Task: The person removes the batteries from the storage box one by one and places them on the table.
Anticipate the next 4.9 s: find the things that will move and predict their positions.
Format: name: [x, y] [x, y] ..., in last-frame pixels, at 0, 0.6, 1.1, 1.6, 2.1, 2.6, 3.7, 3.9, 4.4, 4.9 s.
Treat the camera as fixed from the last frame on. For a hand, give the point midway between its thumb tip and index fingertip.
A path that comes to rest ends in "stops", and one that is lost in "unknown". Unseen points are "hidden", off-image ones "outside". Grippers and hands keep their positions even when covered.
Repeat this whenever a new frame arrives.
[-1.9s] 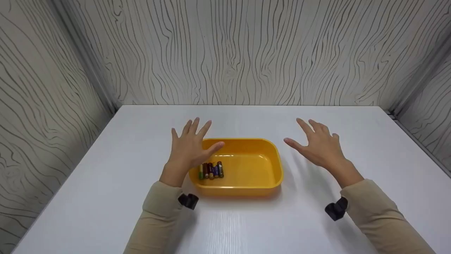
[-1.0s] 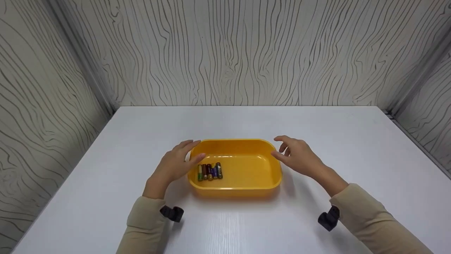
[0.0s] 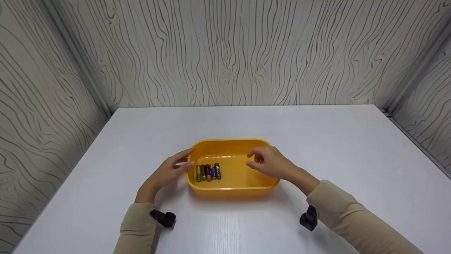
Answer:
dark green battery: [218, 171] [218, 171] [218, 171] [218, 171] [218, 171] [220, 168] [237, 159] [242, 160] [254, 160] [269, 156]
right hand: [252, 168] [238, 171] [230, 175] [224, 178] [222, 179] [224, 177] [240, 167] [245, 168] [258, 167] [272, 164]

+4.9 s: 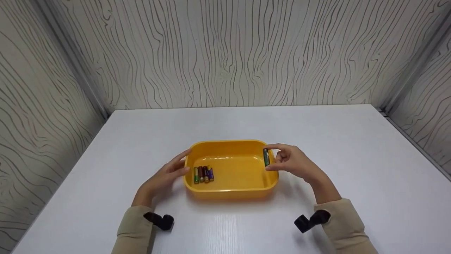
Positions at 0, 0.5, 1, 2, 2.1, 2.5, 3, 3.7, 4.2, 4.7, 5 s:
dark green battery: [266, 157] [278, 158] [286, 160] [292, 171] stops
right hand: [270, 165] [281, 166] [290, 168] [296, 176] [296, 177] [296, 177] [295, 177] [292, 167] [282, 163] [267, 167] [257, 170]

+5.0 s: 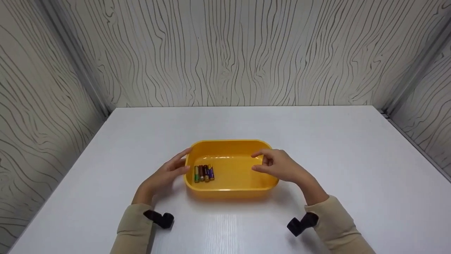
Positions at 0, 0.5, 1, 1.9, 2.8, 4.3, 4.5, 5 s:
blue and yellow battery: [211, 172] [211, 172] [211, 172] [211, 172] [211, 173] [216, 164] [217, 163] [225, 164]
right hand: [257, 170] [242, 174] [228, 176] [217, 177] [214, 179] [219, 171] [220, 170] [228, 172]

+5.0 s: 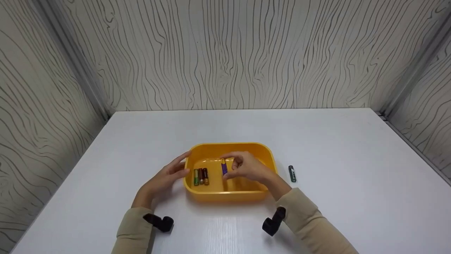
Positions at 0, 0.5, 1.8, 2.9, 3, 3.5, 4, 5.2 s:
blue and yellow battery: [224, 167] [233, 166] [272, 158] [291, 162] [292, 163] [295, 167] [297, 169] [297, 172]
right hand: [227, 175] [236, 172] [275, 164] [293, 168] [294, 169] [298, 172] [299, 174] [300, 178]

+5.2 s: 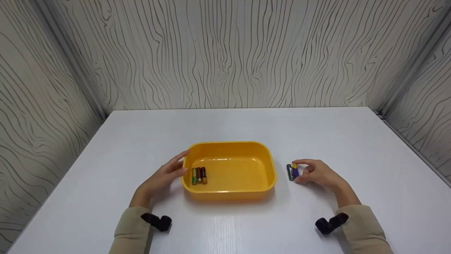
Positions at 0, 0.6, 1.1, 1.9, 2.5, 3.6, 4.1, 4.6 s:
right hand: [298, 177] [298, 176] [296, 167] [274, 160] [249, 164] [216, 175] [210, 178] [207, 180]

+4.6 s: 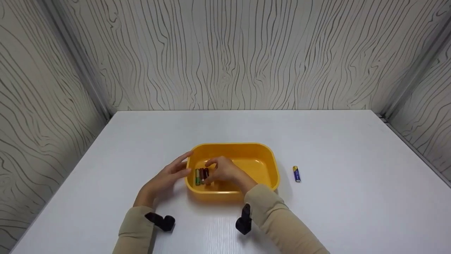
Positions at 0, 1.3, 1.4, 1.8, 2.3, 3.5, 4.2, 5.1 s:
black and gold battery: [206, 175] [206, 171] [206, 171] [206, 168] [208, 168] [232, 165] [248, 163] [270, 159]
right hand: [210, 181] [210, 180] [210, 179] [210, 176] [211, 176] [235, 173] [252, 170] [274, 165]

